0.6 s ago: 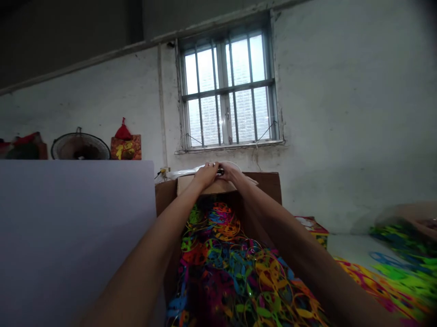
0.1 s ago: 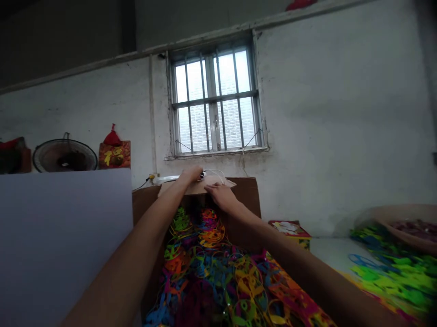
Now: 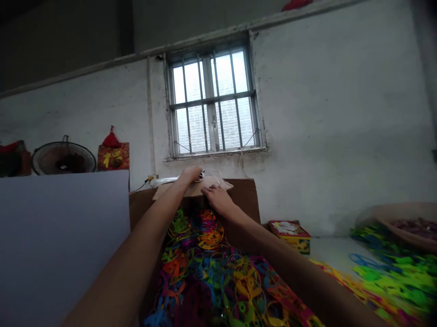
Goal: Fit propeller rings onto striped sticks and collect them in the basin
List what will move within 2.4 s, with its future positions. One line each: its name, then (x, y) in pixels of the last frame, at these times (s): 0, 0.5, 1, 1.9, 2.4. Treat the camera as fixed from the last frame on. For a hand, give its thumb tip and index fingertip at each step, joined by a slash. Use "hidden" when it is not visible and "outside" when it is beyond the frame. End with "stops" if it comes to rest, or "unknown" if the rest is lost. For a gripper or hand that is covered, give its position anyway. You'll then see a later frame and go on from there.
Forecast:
left hand: (201, 178)/(201, 174) (197, 178)/(197, 174) (195, 179)/(194, 172) (196, 178)/(195, 175) (192, 173)/(191, 168)

